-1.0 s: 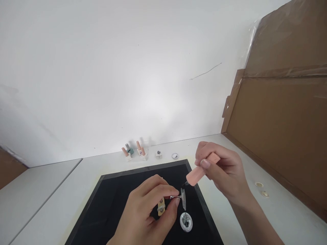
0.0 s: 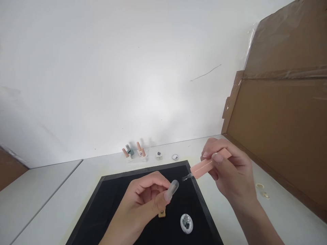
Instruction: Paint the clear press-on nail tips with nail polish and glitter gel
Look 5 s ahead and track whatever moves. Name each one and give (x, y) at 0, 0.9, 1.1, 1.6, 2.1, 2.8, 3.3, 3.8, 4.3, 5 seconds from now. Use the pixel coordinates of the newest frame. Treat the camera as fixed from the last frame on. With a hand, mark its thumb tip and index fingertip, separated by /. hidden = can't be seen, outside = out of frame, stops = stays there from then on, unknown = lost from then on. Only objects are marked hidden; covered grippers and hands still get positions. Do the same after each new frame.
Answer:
peach-handled nail polish brush: (207, 165) (204, 166) (204, 166) (202, 168) (203, 167) (206, 165) (205, 166) (207, 162) (210, 170) (222, 162)
clear nail tip on metal holder: (172, 189) (173, 188) (170, 189) (173, 183) (172, 182) (169, 185) (173, 187) (165, 183) (151, 167) (158, 175)
left hand: (174, 189)/(175, 197) (177, 188)/(177, 196) (175, 191)/(174, 198) (181, 181)/(180, 187) (178, 185)/(177, 187) (174, 187)/(174, 192) (179, 187)/(179, 194) (168, 184)/(169, 190) (154, 170)/(152, 172) (160, 174)/(160, 171)
right hand: (211, 151)/(205, 161) (207, 153)/(201, 162) (208, 151)/(202, 160) (206, 165)/(199, 166) (207, 159)/(201, 163) (211, 156)/(203, 161) (211, 158)/(202, 165) (211, 150)/(203, 158) (217, 155)/(207, 163) (226, 147)/(219, 161)

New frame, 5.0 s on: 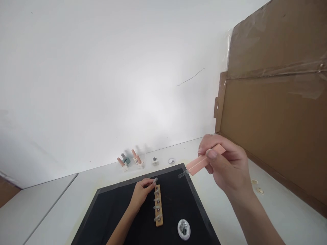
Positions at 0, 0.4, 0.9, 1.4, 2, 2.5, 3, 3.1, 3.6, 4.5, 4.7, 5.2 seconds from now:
peach-handled nail polish brush: (203, 161) (198, 154) (198, 155) (206, 152) (203, 152) (202, 152) (201, 153) (201, 153) (201, 153) (210, 189) (204, 207) (156, 207)
clear nail tip on metal holder: (157, 202) (157, 202) (157, 202) (157, 202) (159, 199) (158, 199) (157, 200) (157, 200) (157, 200) (147, 194) (137, 180) (107, 179)
left hand: (156, 181)/(156, 177) (158, 182)/(158, 179) (159, 184)/(159, 180) (156, 197)/(155, 198) (161, 202)/(160, 201) (160, 201)/(159, 201) (159, 201)/(158, 202) (159, 201)/(158, 202) (159, 201)/(157, 201) (161, 197)/(159, 194) (155, 194)/(146, 188) (87, 196)/(81, 199)
right hand: (205, 147)/(201, 161) (201, 143)/(198, 153) (199, 143)/(196, 153) (210, 139)/(203, 147) (207, 141)/(201, 149) (205, 140)/(200, 148) (203, 140)/(199, 149) (203, 140)/(199, 150) (203, 141)/(199, 150) (209, 202)/(209, 209) (206, 218)/(200, 233) (153, 210)/(155, 216)

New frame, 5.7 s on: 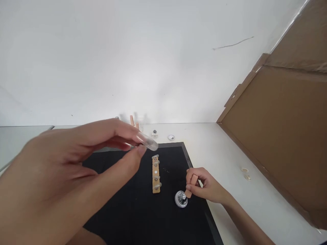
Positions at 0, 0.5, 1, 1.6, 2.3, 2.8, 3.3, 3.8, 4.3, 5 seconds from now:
peach-handled nail polish brush: (191, 186) (191, 182) (192, 178) (197, 176) (202, 174) (205, 176) (207, 174) (215, 174) (272, 181) hidden
clear nail tip on metal holder: (147, 142) (186, 144) (189, 143) (192, 140) (196, 139) (197, 138) (198, 139) (206, 137) (253, 135) hidden
left hand: (143, 148)/(143, 148) (178, 144)/(181, 148) (182, 142)/(184, 146) (188, 140)/(189, 144) (192, 138)/(191, 143) (191, 138)/(192, 143) (195, 138)/(193, 143) (204, 138)/(201, 142) (249, 138)/(248, 145) unknown
right hand: (184, 184)/(191, 189) (187, 183)/(191, 185) (187, 177)/(191, 180) (191, 173)/(195, 176) (197, 173)/(201, 175) (200, 176)/(204, 179) (203, 172)/(206, 176) (210, 170)/(213, 175) (274, 171)/(257, 174) unknown

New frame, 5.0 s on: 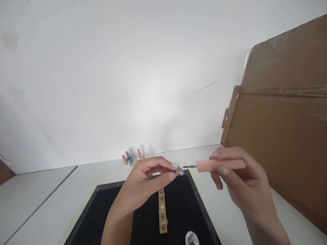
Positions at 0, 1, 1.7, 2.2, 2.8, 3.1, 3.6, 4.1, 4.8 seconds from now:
peach-handled nail polish brush: (216, 165) (214, 172) (211, 174) (212, 174) (215, 174) (213, 175) (211, 175) (212, 175) (210, 178)
clear nail tip on metal holder: (178, 169) (177, 172) (180, 171) (178, 168) (173, 169) (178, 173) (177, 172) (172, 174) (179, 175)
left hand: (176, 173)/(178, 173) (177, 173)/(177, 176) (179, 171)/(178, 174) (175, 168)/(175, 170) (169, 169)/(172, 168) (176, 171)/(179, 169) (175, 169)/(178, 166) (169, 170)/(172, 170) (175, 168)/(177, 170)
right hand: (217, 166)/(214, 161) (210, 179)/(210, 173) (207, 181)/(206, 175) (209, 178)/(206, 177) (211, 178)/(210, 178) (210, 180)/(208, 178) (209, 179)/(206, 179) stops

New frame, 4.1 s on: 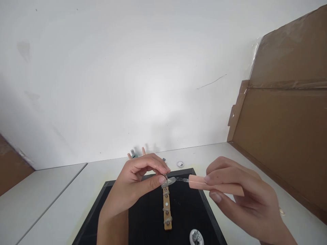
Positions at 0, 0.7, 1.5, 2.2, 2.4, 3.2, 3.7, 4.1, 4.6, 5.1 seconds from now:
clear nail tip on metal holder: (169, 181) (176, 182) (173, 183) (177, 183) (182, 183) (182, 185) (181, 185) (176, 181) (175, 179) (174, 171)
left hand: (166, 176)/(168, 177) (172, 174)/(173, 177) (169, 175)/(170, 179) (171, 180)/(173, 181) (173, 178)/(178, 180) (174, 181)/(180, 183) (175, 179)/(179, 181) (170, 176)/(174, 179) (169, 172)/(172, 175) (170, 169)/(169, 174)

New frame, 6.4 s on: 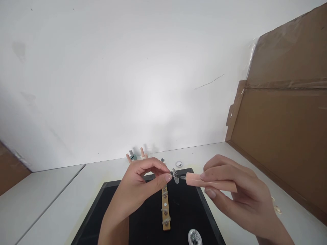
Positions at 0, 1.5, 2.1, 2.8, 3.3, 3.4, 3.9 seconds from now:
clear nail tip on metal holder: (175, 176) (178, 175) (174, 174) (182, 179) (174, 179) (173, 178) (173, 181)

